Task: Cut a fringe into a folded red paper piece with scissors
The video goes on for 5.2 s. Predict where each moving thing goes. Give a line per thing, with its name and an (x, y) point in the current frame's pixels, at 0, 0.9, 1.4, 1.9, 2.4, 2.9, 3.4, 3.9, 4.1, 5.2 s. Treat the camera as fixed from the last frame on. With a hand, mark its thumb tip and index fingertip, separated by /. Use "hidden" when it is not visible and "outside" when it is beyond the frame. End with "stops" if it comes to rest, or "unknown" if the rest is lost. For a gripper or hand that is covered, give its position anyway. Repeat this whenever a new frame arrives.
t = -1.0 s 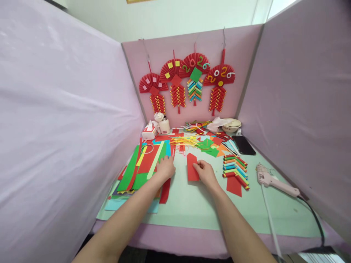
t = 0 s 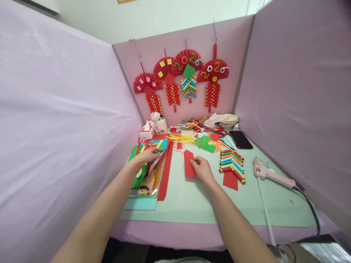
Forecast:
folded red paper rectangle: hidden hidden hidden hidden hidden hidden (160, 173) (200, 151) (201, 151) (197, 153)
stack of colored paper sheets: (147, 161) (146, 163) (143, 163) (144, 163) (142, 163) stops
left hand: (160, 156)/(162, 151) (163, 160)/(162, 152) (160, 177)/(163, 166) (152, 173)/(157, 173) unknown
right hand: (191, 160)/(192, 164) (190, 161)/(192, 165) (190, 161)/(191, 165) (178, 170)/(176, 166) (166, 169)/(166, 172) (163, 174)/(160, 169) (167, 168)/(167, 172) (213, 150)/(211, 153) (213, 151)/(211, 154) (209, 151)/(207, 154)

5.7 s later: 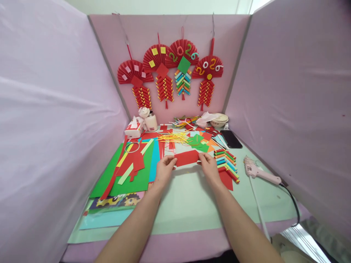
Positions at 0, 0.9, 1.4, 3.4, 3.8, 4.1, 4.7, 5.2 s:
folded red paper rectangle: (186, 158) (184, 159) (184, 166) (178, 171) (164, 167) (161, 167) (164, 168) (164, 169)
red-handled scissors: hidden hidden hidden hidden (189, 171) (183, 181) stops
left hand: (177, 159)/(175, 158) (180, 161)/(180, 161) (176, 156)/(182, 159) (182, 165)/(184, 165) (168, 162)/(172, 163) (166, 162)/(170, 163) (169, 164)/(173, 167) (170, 164)/(174, 167)
right hand: (200, 154)/(197, 157) (197, 155)/(196, 157) (194, 159)/(193, 159) unknown

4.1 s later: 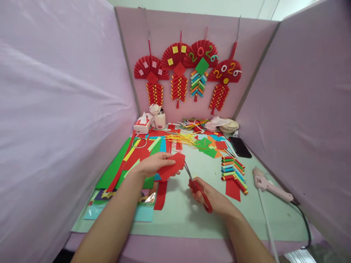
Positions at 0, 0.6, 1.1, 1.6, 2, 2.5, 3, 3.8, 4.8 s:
folded red paper rectangle: (172, 167) (174, 168) (174, 169) (175, 169) (174, 170) (174, 170) (177, 175) (177, 169) (180, 170)
red-handled scissors: (194, 184) (194, 184) (193, 183) (194, 184) (194, 184) (194, 184) (195, 185) (205, 173) (207, 166)
left hand: (178, 163)/(181, 164) (181, 165)/(183, 169) (181, 165)/(184, 168) (182, 166)/(184, 170) (181, 166)/(183, 170) (180, 163)/(183, 170) (185, 168)/(186, 176) (182, 163)/(185, 166) (183, 168)/(184, 164)
right hand: (192, 194)/(194, 191) (194, 187)/(193, 193) (194, 188)/(194, 193) (194, 188)/(195, 195) (193, 188)/(195, 196) (193, 189)/(195, 194) (193, 189)/(196, 195) (201, 174)/(205, 178) (190, 166)/(189, 166)

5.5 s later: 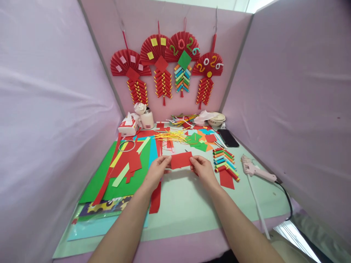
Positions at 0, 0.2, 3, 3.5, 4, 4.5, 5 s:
folded red paper rectangle: (181, 160) (179, 160) hidden hidden (174, 160) (172, 160) (167, 156)
red-handled scissors: (199, 161) (199, 161) (199, 161) (199, 161) (199, 161) (196, 162) (191, 161)

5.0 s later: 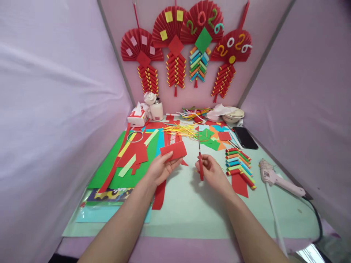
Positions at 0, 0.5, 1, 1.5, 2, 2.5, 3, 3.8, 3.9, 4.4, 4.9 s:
red-handled scissors: (200, 160) (193, 168) stops
right hand: (197, 162)/(198, 159) (187, 172)/(188, 171) (185, 175)/(187, 174) (184, 175)/(186, 175) (185, 174)/(186, 176) (185, 174)/(187, 176) (185, 175)/(187, 177) (186, 174)/(186, 175) stops

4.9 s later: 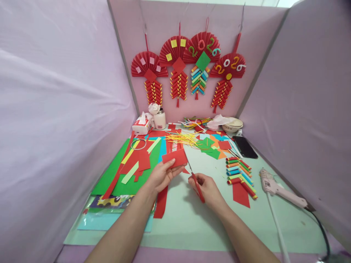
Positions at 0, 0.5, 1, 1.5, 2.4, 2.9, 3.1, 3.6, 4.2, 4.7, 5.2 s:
folded red paper rectangle: (175, 159) (175, 159) (174, 159) (168, 155) (172, 156) (172, 156) (172, 156) (173, 156) stops
left hand: (176, 161)/(180, 157) (177, 161)/(180, 157) (175, 160)/(177, 157) (168, 156)/(171, 153) (173, 158)/(177, 153) (174, 158)/(177, 155) (174, 158)/(178, 155) (174, 158)/(176, 155) (175, 158)/(177, 156) stops

